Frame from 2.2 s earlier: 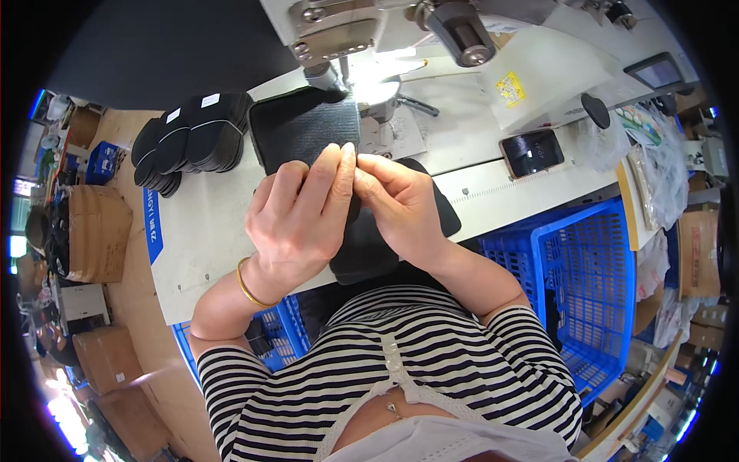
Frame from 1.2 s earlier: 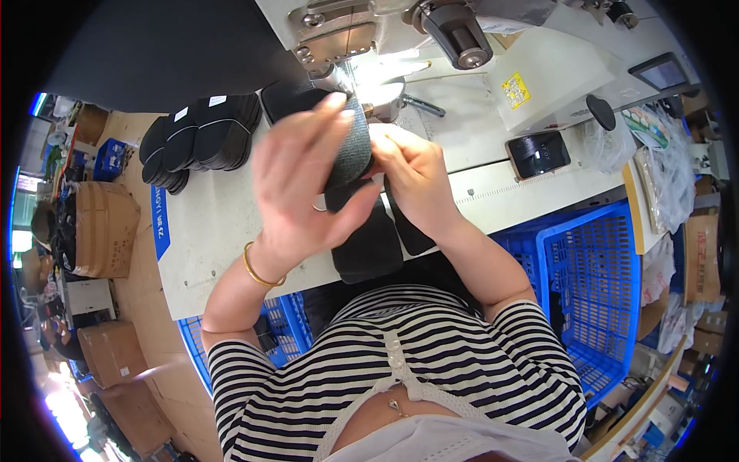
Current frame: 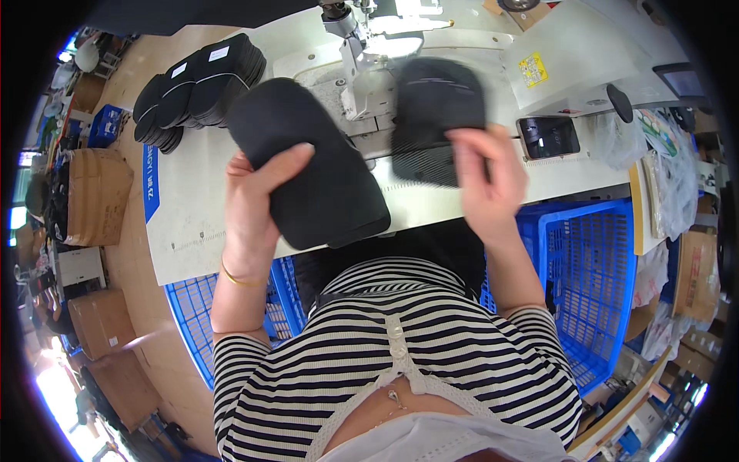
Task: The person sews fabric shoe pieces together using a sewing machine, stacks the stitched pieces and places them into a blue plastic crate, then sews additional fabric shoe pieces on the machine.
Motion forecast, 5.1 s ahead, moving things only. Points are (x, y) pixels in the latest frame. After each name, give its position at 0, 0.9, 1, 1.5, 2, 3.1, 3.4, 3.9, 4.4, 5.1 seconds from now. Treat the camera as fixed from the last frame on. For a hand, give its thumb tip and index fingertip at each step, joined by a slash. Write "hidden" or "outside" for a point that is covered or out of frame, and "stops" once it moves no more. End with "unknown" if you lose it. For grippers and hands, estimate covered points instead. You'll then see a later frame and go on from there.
smooth black fabric shoe piece: (303, 162) (322, 129) (317, 102) (321, 60) (337, 72) (303, 34) (295, 34) (331, 47) (321, 77) (320, 78)
black mesh shoe piece: (438, 122) hidden hidden hidden hidden hidden hidden (341, 96) (370, 106) hidden
left hand: (312, 154)/(310, 130) (306, 113)/(290, 85) (312, 85)/(300, 58) (313, 22)/(313, 16) (343, 92)/(335, 61) (330, 98)/(347, 61) (338, 91)/(348, 63) (315, 95)/(342, 67) (329, 134)/(350, 114) (339, 139)/(357, 110)
right hand: (458, 145)/(460, 130) (396, 166)/(396, 161) (388, 147)/(381, 152) (385, 96)/(375, 117) (374, 100)/(357, 106) (340, 109)/(327, 64) (342, 110)/(334, 55) (349, 110)/(334, 70) (371, 130)/(352, 136) (384, 118)/(366, 126)

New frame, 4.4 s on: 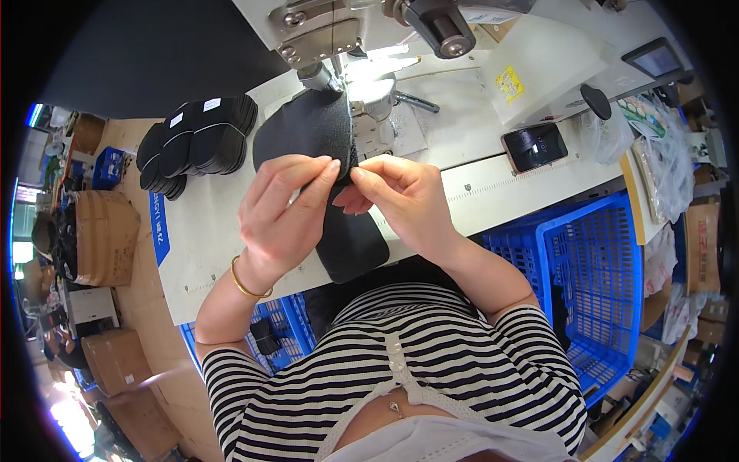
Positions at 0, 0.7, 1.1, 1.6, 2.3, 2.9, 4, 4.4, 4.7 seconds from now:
smooth black fabric shoe piece: (305, 132) (305, 133) (272, 113) (244, 116) (306, 106) (296, 119) (327, 137) (307, 122) hidden
left hand: (321, 180)/(336, 162) (331, 183)/(343, 156) (324, 152)/(332, 124) (318, 129)/(325, 99) (293, 120)/(289, 83) (307, 169)/(332, 130) (336, 144)/(335, 111) (284, 85)/(295, 81) (320, 62)/(317, 58)
right hand: (357, 172)/(342, 179) (368, 160)/(353, 169) (363, 119)/(344, 135) (375, 128)/(356, 140) (364, 152)/(349, 166) (330, 169)/(325, 173) (354, 133)/(335, 136) (397, 151)/(370, 153) (397, 173)/(378, 173)

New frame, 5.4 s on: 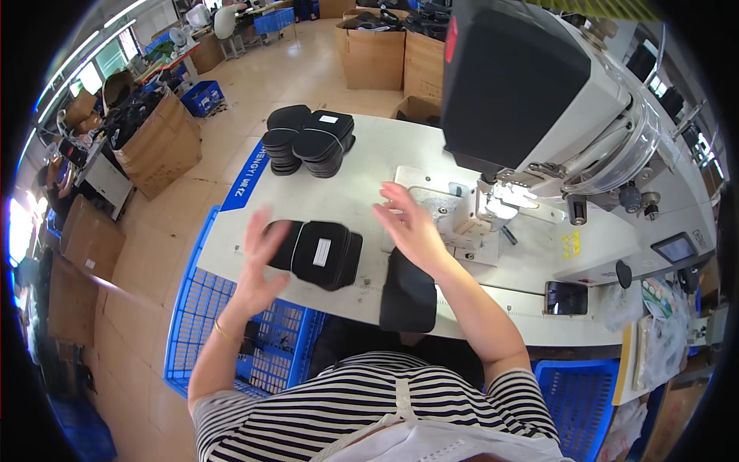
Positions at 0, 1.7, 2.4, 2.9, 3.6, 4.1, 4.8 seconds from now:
thick bundle of smooth black shoe pieces: (315, 253) (431, 332) (421, 297) (425, 278) (399, 279) (414, 293) (372, 265)
left hand: (288, 264)/(283, 224) (430, 317)/(432, 296) (429, 284)/(421, 288) (413, 326)/(397, 246) (367, 245)/(364, 245) (429, 226)/(423, 226) (442, 186)/(439, 184)
right hand: (377, 210)/(384, 192) (469, 339)/(480, 300) (446, 273)/(439, 271) (422, 330)/(433, 275) (491, 364)/(520, 347) (514, 408)/(537, 420) (498, 435)/(513, 443)

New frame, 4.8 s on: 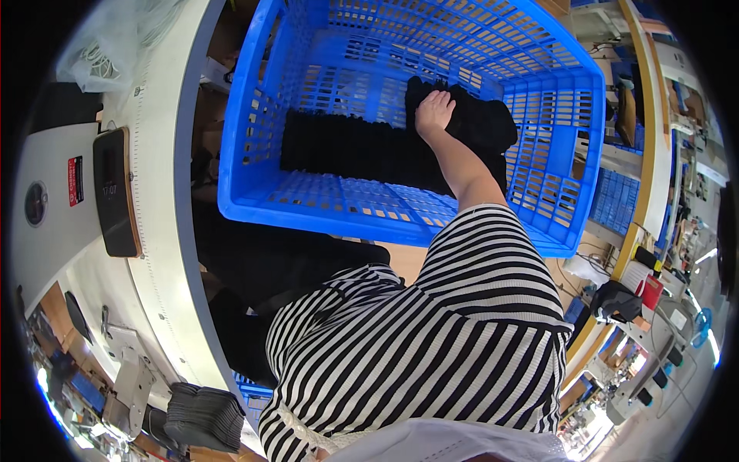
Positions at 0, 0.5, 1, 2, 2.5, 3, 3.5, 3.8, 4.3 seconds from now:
thick bundle of smooth black shoe pieces: (204, 417) (210, 408) (215, 386) (194, 410) (193, 428) (213, 461) stops
stack of black mesh shoe pieces: (432, 102) (424, 96) (418, 29) (180, 384) (177, 414) outside stops
smooth black fabric shoe piece: hidden hidden hidden hidden (190, 431) (174, 456) (171, 453) (157, 443) (139, 433)
black mesh shoe piece: hidden hidden hidden (179, 367) (170, 398) (178, 448) (162, 437) hidden hidden
left hand: (116, 355)/(115, 340) (167, 404)/(161, 395) (205, 414)/(202, 406) (187, 416)/(160, 409) (186, 425)/(162, 433) (170, 456)/(159, 448) (166, 454)/(154, 451) (145, 441)/(132, 434) (117, 422)/(112, 422)
right hand: (420, 106)/(439, 88) (415, 109)/(429, 87) (416, 20)/(434, 16) (187, 380)/(144, 338) (171, 390)/(140, 390) (165, 444)/(158, 449) (180, 439)/(173, 434) (167, 439)/(166, 428) (139, 435)/(147, 430)

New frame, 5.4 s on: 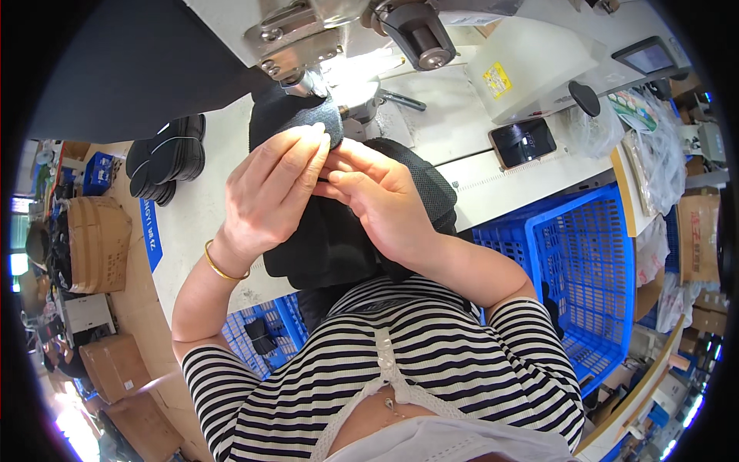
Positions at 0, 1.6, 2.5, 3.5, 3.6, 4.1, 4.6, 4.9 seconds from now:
smooth black fabric shoe piece: (294, 119) (276, 128) (286, 141) (228, 127) (230, 129) (286, 121) (289, 132) (277, 118)
left hand: (306, 176)/(317, 142) (293, 172)/(315, 138) (314, 191)/(327, 166) (302, 130)/(311, 105) (303, 129)/(312, 106) (269, 163)/(287, 129) (312, 191)/(327, 148) (321, 164)/(324, 144)
right hand: (334, 175)/(311, 141) (324, 173)/(304, 143) (353, 171)/(342, 188) (346, 145)/(330, 154) (345, 147)/(331, 155) (314, 150)/(309, 168) (339, 152)/(333, 175) (343, 138)/(331, 156)

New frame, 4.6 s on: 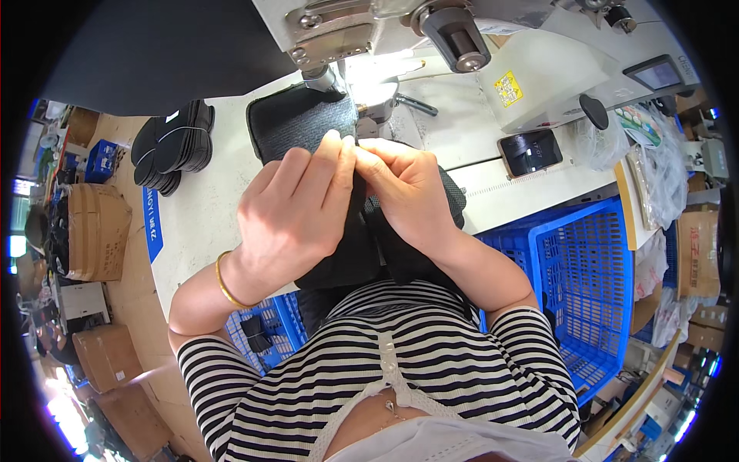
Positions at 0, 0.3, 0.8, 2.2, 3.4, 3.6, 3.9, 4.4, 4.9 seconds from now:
smooth black fabric shoe piece: (306, 125) (294, 111) (292, 103) hidden hidden hidden hidden hidden hidden
smooth black fabric shoe piece: hidden hidden hidden (257, 187) (310, 133) (305, 125) (307, 121) (320, 112) (305, 108)
left hand: (325, 186)/(345, 143) (336, 160)/(340, 139) (327, 149)/(337, 127) (279, 184)/(278, 164) (301, 92)/(295, 78) (299, 84)/(296, 77) (293, 88)/(291, 71) (330, 154)/(334, 127) (318, 163)/(331, 130)
right hand: (355, 149)/(346, 172) (360, 135)/(345, 153) (352, 120)/(334, 132) (449, 173)/(457, 149) (369, 144)/(357, 154) (366, 137)/(356, 151) (362, 135)/(351, 143) (357, 161)/(335, 140) (343, 175)/(322, 133)

